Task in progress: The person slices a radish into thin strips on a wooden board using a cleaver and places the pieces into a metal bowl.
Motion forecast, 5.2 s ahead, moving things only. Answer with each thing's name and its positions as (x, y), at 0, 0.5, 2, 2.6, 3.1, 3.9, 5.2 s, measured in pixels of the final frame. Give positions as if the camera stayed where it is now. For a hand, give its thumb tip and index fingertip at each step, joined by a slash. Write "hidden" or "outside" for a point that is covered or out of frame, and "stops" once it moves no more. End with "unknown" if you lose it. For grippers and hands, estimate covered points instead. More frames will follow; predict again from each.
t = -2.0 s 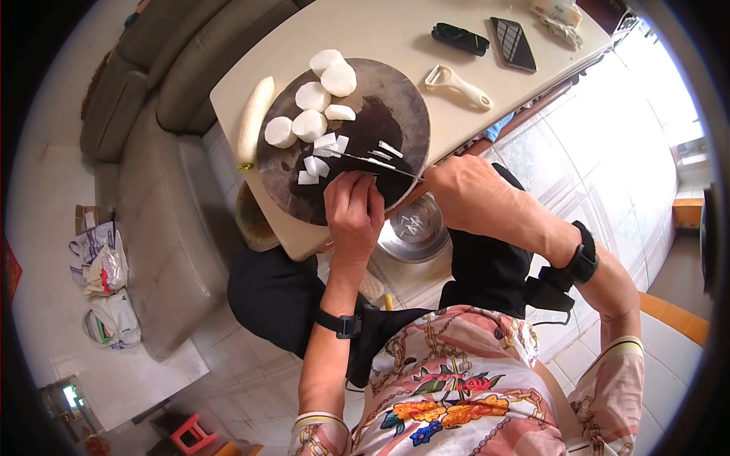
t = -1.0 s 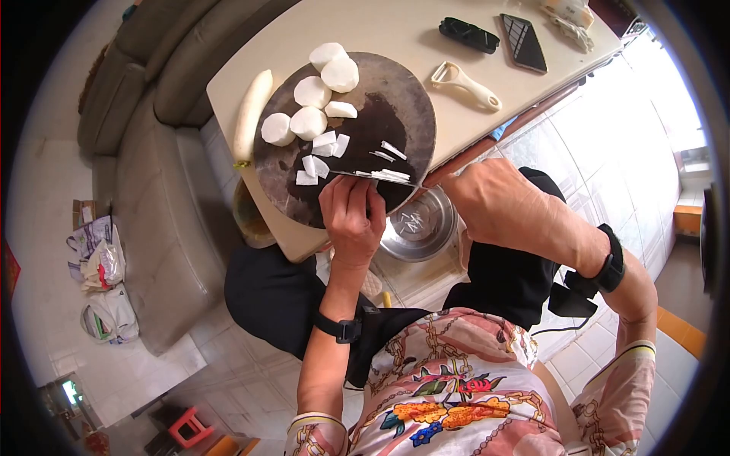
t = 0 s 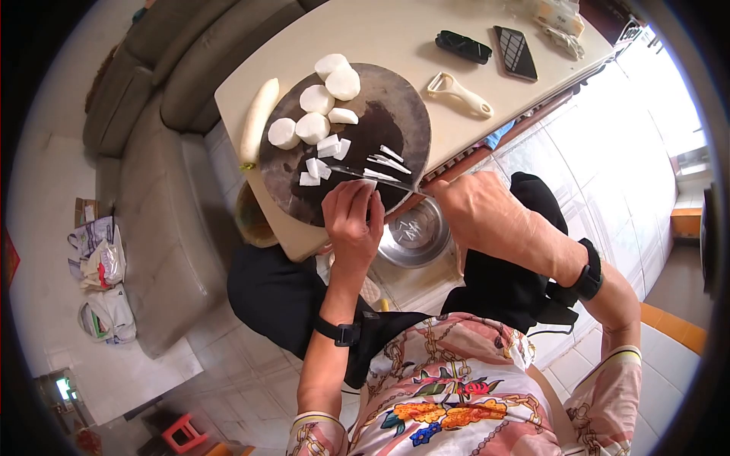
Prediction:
steel cleaver: (376, 179) (377, 191) (368, 190) (367, 189) (364, 186) stops
right hand: (457, 214)/(457, 206) (446, 224)/(446, 220) (433, 227)/(436, 221) (436, 227)/(439, 222) (427, 227)/(428, 223) (440, 238)/(440, 230) (424, 231)/(424, 227)

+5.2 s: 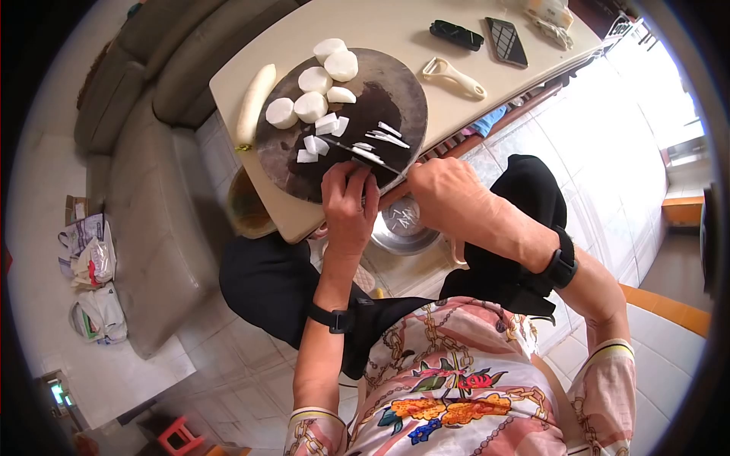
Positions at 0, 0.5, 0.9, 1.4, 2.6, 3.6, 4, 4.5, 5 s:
steel cleaver: (363, 156) (374, 169) (378, 162) (380, 167) (372, 171) (361, 173) (366, 176) (358, 171) (353, 171)
right hand: (426, 200)/(425, 197) (447, 216)/(447, 210) (448, 217)/(451, 208) (453, 215)/(456, 210) (452, 214)/(455, 207) (429, 211)/(426, 198) (434, 217)/(432, 207) (418, 211)/(415, 197) (415, 216)/(415, 202)

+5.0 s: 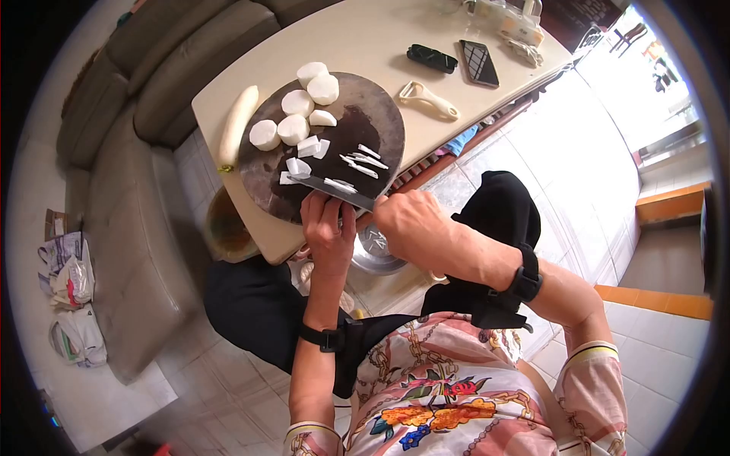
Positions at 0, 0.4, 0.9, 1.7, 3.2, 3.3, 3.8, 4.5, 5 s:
steel cleaver: (336, 192) (350, 198) (342, 187) (346, 197) (344, 198) (339, 196) (346, 197) (345, 197) (347, 185)
right hand: (396, 233)/(395, 219) (424, 244)/(418, 227) (408, 227)/(407, 223) (415, 236)/(414, 227) (415, 234)/(410, 221) (406, 231)/(403, 219) (416, 234)/(418, 228) (420, 233)/(417, 222) (406, 224)/(405, 215)

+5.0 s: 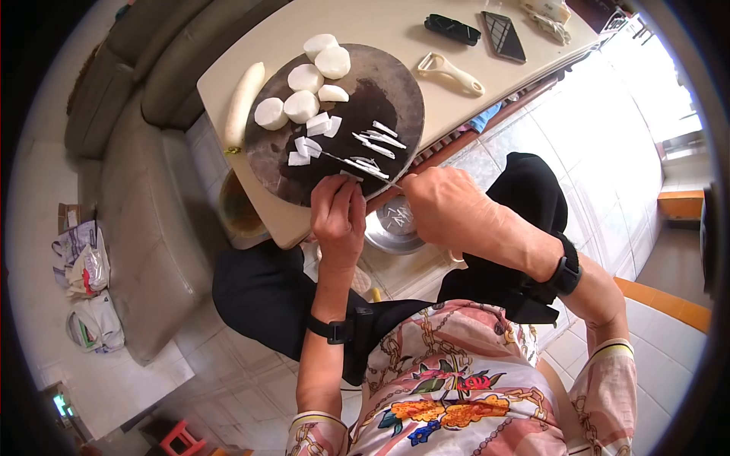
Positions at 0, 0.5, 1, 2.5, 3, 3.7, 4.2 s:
steel cleaver: (359, 168) (351, 180) (362, 162) (353, 169) (362, 172) (369, 164) (376, 147)
bunch of thin radish strips: (373, 150) (373, 150) (374, 149) (374, 150) (374, 150) (375, 145) (381, 138)
right hand: (424, 211)/(423, 202) (424, 221)/(426, 214) (433, 211)/(432, 202) (413, 203)/(411, 197) (426, 218)/(431, 213) (429, 208)/(438, 206) (436, 204)/(442, 199)

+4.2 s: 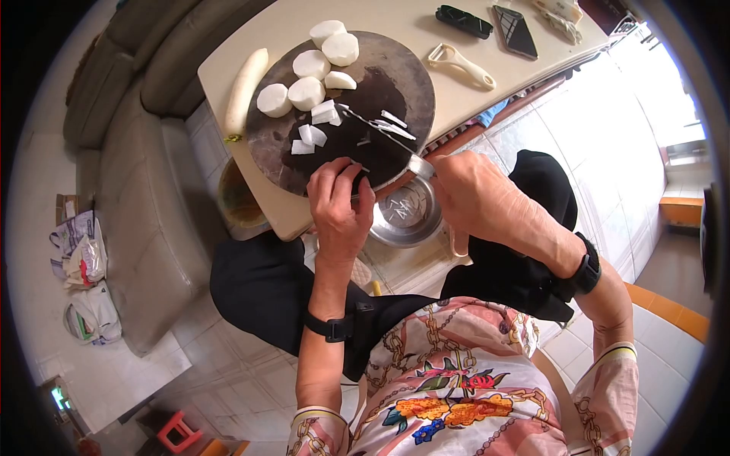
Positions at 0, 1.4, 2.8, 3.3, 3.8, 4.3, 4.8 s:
steel cleaver: (386, 137) (375, 165) (385, 174) (379, 174) (366, 173) (381, 164) (378, 169)
right hand: (447, 199)/(453, 194) (426, 209)/(435, 209) (433, 222)/(448, 226) (430, 221)/(445, 222) (421, 227)/(428, 225) (429, 214)/(443, 219) (424, 212)/(441, 215)

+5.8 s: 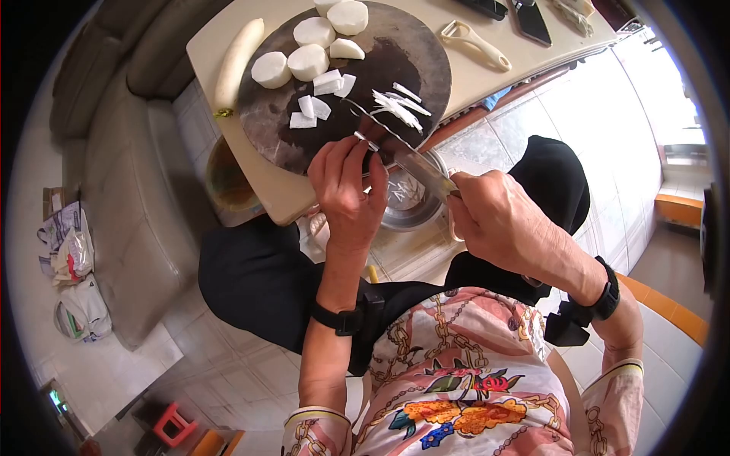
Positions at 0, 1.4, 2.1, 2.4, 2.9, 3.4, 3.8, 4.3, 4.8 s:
steel cleaver: (399, 150) (378, 146) (424, 144) (418, 142) (419, 143) (438, 90) (421, 173) (435, 235) (463, 231)
small radish sliver: hidden hidden hidden hidden hidden (434, 72) (405, 141) (418, 205) (410, 202)
left hand: (372, 160)/(365, 144) (372, 160)/(363, 144) (371, 157)/(366, 142) (367, 154)/(362, 135) (361, 142)/(339, 120) (344, 167)/(347, 149) (319, 177)/(329, 163) (408, 216)/(411, 202) (399, 198)/(402, 191)
right hand: (456, 203)/(470, 209) (453, 200)/(458, 191) (488, 210)/(490, 203) (483, 203)/(484, 197) (477, 205)/(493, 231) (518, 157)/(512, 120) (509, 192)/(499, 138) (514, 221)/(498, 199) (536, 229)/(529, 206)

